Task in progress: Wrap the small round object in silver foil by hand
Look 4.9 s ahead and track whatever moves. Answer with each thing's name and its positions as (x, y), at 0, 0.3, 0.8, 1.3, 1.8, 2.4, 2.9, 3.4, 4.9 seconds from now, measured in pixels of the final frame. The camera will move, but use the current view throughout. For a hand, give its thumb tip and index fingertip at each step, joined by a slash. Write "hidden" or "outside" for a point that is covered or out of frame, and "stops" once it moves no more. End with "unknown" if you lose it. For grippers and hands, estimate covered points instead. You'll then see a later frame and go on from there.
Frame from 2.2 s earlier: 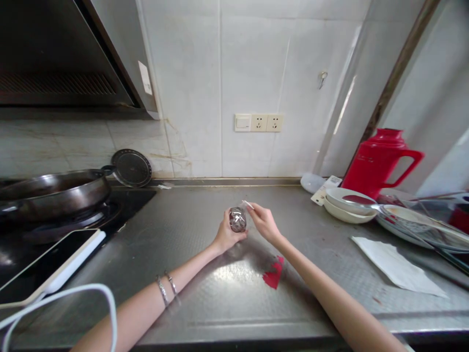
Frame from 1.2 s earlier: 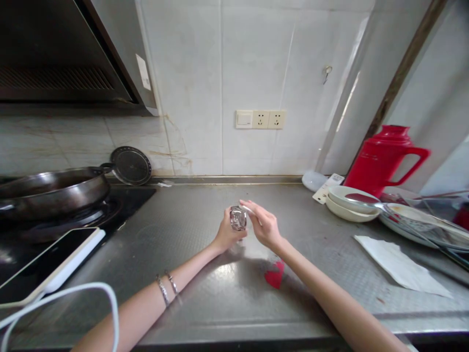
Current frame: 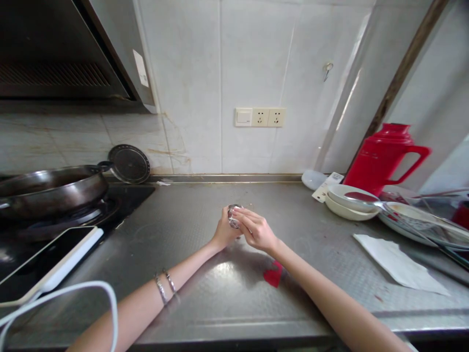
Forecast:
small folded white tissue: (235, 214) (253, 198) (236, 216) (240, 207) (230, 213) (228, 222) (240, 207) (248, 202) (249, 206)
left hand: (247, 228)/(236, 210) (248, 231)/(238, 209) (244, 221)/(231, 210) (249, 231)/(239, 209) (246, 228)/(237, 208) (244, 225)/(234, 211) (248, 226)/(237, 210) (247, 224)/(235, 210) (248, 233)/(235, 199)
right hand: (240, 225)/(229, 220) (255, 202)/(248, 199) (241, 220)/(232, 212) (243, 209)/(237, 205) (237, 223)/(228, 217) (236, 229)/(225, 225) (244, 212)/(238, 212) (253, 204)/(248, 208) (246, 205)/(240, 207)

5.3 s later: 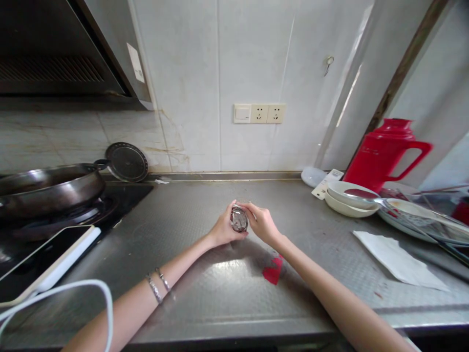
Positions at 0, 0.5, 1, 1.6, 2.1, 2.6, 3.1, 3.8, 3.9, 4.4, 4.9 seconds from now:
small round shiny faceted glass cup: (239, 219) (236, 220) (237, 214) (241, 220) (236, 213) (234, 212) (233, 210) (235, 212) (233, 211) (240, 216) (238, 213)
right hand: (245, 210)/(237, 207) (243, 217)/(231, 211) (250, 208)/(241, 207) (245, 209)/(237, 206) (246, 214)/(233, 209) (240, 219)/(227, 211) (243, 218)/(231, 212) (247, 213)/(237, 206) (244, 217)/(234, 210) (249, 208)/(240, 203) (246, 211)/(235, 206)

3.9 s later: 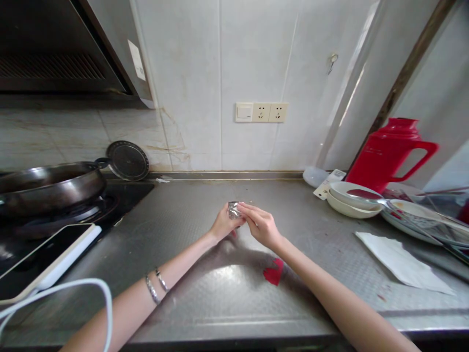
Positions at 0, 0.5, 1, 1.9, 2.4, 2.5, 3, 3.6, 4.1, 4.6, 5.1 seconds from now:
small round shiny faceted glass cup: (234, 210) (241, 216) (239, 213) (237, 210) (236, 210) (235, 212) (242, 207) (239, 213) (237, 213) (236, 211) (240, 219)
small folded white tissue: (239, 206) (243, 208) (241, 207) (250, 201) (238, 200) (237, 199) (246, 196) (245, 200) (242, 203) (246, 200) (236, 209)
left hand: (247, 220)/(240, 209) (253, 226)/(244, 209) (251, 221)/(244, 210) (248, 216)/(242, 208) (244, 209)/(243, 209) (242, 207)/(244, 209) (248, 230)/(236, 195) (250, 228)/(238, 199) (249, 227)/(237, 200) (246, 225)/(237, 201) (246, 231)/(243, 205)
right hand: (246, 217)/(235, 209) (250, 208)/(241, 203) (247, 211)/(236, 206) (257, 199)/(250, 200) (242, 215)/(237, 199) (240, 222)/(236, 199) (240, 218)/(243, 197) (249, 202)/(245, 204) (249, 209)/(241, 203) (253, 206)/(244, 201) (247, 216)/(235, 211)

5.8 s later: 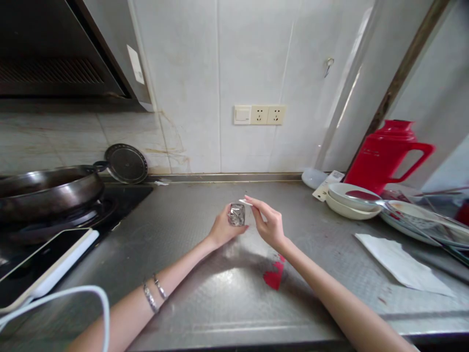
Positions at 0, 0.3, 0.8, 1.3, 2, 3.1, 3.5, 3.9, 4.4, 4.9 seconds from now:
small folded white tissue: (244, 201) (238, 209) (235, 212) (240, 208) (239, 206) (235, 212) (232, 217) (242, 203) (238, 203) (244, 201)
left hand: (248, 228)/(239, 208) (250, 233)/(244, 212) (248, 229)/(242, 210) (244, 219)/(235, 207) (245, 218)/(237, 209) (247, 228)/(240, 212) (243, 224)/(235, 212) (247, 218)/(241, 213) (245, 215)/(244, 213) (241, 234)/(234, 196)
right hand: (253, 211)/(244, 203) (246, 215)/(236, 210) (246, 220)/(234, 213) (249, 213)/(240, 208) (251, 217)/(236, 211) (248, 222)/(231, 218) (243, 225)/(228, 223) (249, 207)/(242, 202) (235, 231)/(235, 203) (238, 219)/(240, 201)

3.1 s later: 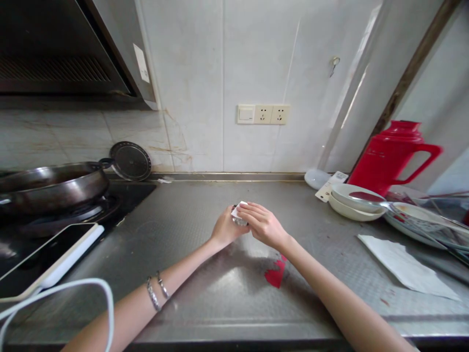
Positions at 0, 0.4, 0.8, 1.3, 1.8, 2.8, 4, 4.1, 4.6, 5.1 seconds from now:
small round shiny faceted glass cup: (239, 218) (234, 208) (237, 210) (236, 212) (240, 209) (240, 219) (240, 220) (240, 220) (236, 213) (237, 212)
small folded white tissue: (237, 210) (235, 215) (245, 202) (240, 201) (247, 199) (242, 207) (238, 209) (237, 208) (244, 205) (241, 204)
left hand: (250, 226)/(242, 211) (246, 223)/(237, 210) (250, 217)/(243, 211) (247, 213)/(247, 211) (243, 232)/(237, 195) (246, 234)/(243, 204) (246, 233)/(244, 206) (248, 232)/(242, 205) (248, 226)/(236, 203) (249, 224)/(238, 205)
right hand: (251, 220)/(234, 216) (246, 223)/(231, 221) (252, 205)/(245, 200) (237, 229)/(238, 201) (240, 217)/(242, 200) (247, 211)/(238, 208) (247, 214)/(236, 206) (246, 215)/(235, 207) (251, 209)/(242, 204) (249, 210)/(240, 204)

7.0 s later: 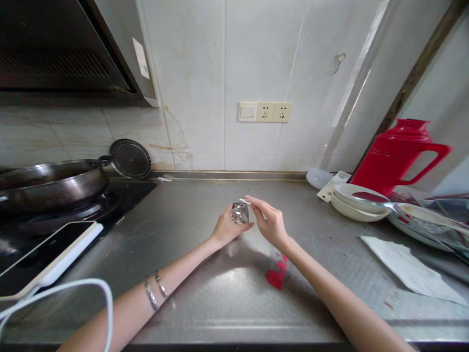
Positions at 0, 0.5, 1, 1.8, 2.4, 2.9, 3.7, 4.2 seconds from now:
small round shiny faceted glass cup: (240, 212) (237, 210) (234, 207) (235, 204) (238, 209) (239, 209) stops
small folded white tissue: (245, 201) (237, 210) (237, 211) (233, 216) (242, 205) (249, 198) (246, 201) hidden
left hand: (253, 224)/(243, 210) (251, 222)/(244, 210) (247, 219)/(239, 209) (244, 218)/(238, 208) (252, 222)/(244, 205) (251, 221)/(244, 214) (253, 216)/(250, 216) (250, 235)/(238, 196)
right hand: (254, 209)/(244, 202) (250, 220)/(236, 212) (252, 219)/(237, 213) (246, 226)/(230, 221) (253, 214)/(240, 205) (256, 202)/(249, 198) (239, 227)/(242, 201) (239, 218)/(241, 204)

